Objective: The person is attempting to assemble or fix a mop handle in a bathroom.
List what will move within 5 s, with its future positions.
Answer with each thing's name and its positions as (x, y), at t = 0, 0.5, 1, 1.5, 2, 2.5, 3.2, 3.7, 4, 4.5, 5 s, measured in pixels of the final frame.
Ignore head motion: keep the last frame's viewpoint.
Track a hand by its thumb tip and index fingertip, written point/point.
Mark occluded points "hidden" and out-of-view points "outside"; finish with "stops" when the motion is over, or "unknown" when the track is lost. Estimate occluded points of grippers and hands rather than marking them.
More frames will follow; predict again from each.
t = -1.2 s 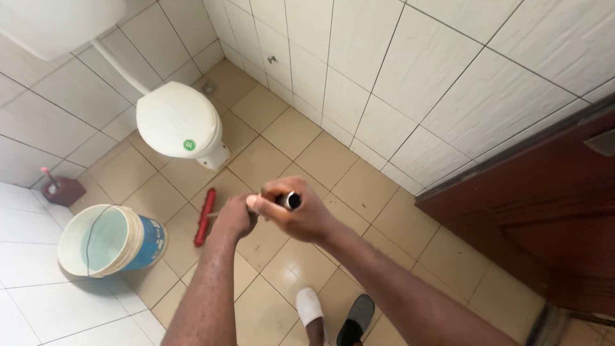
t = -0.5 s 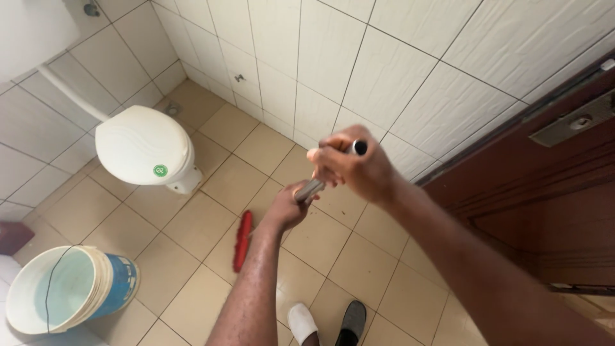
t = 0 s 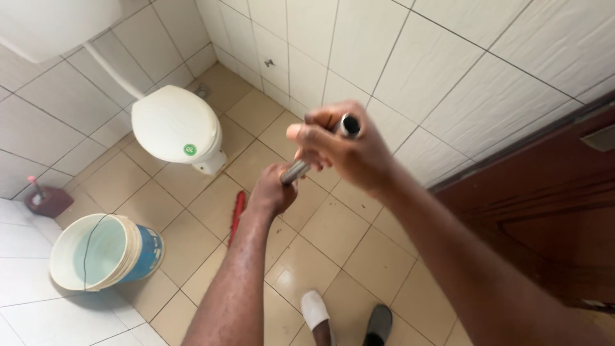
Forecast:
red broom with metal handle: (290, 175) (292, 234) (417, 222) (384, 248) (294, 286) (354, 201) (274, 253) (407, 231) (475, 219) (395, 237) (320, 261)
left hand: (289, 178)/(300, 174) (286, 237)/(292, 234) (393, 221)/(398, 220) (357, 236)/(360, 239) (287, 281)/(290, 279) (350, 196)/(355, 201) (270, 250)/(274, 250) (380, 230)/(385, 226) (433, 219)/(435, 218) (355, 228)/(356, 226) (306, 251)/(302, 245)
right hand: (293, 133)/(324, 155) (317, 221)/(332, 237) (479, 201)/(506, 226) (451, 244)/(475, 265) (321, 280)/(330, 285) (381, 157)/(422, 168) (285, 228)/(309, 246) (464, 204)/(493, 226) (564, 191)/(597, 213) (517, 212)/(500, 245) (354, 253)/(373, 273)

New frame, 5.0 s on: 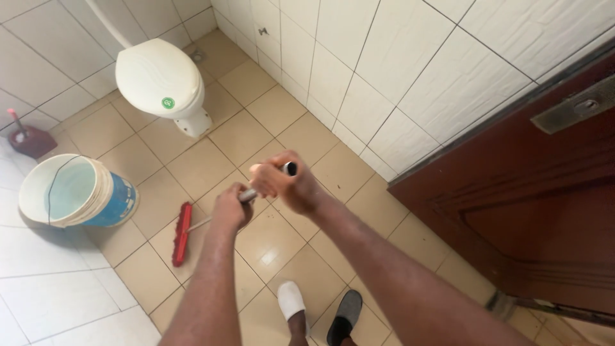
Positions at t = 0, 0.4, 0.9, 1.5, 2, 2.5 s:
red broom with metal handle: (247, 195) (309, 166) (267, 153) (253, 176) (325, 154) (261, 172)
left hand: (249, 197)/(247, 192) (305, 172)/(309, 169) (267, 162)/(267, 163) (257, 183)/(253, 180) (316, 160)/(320, 158) (260, 178)/(258, 167)
right hand: (255, 168)/(271, 189) (337, 112)/(359, 139) (266, 102)/(279, 126) (251, 151)/(266, 173) (337, 114)/(354, 136) (259, 148)/(277, 172)

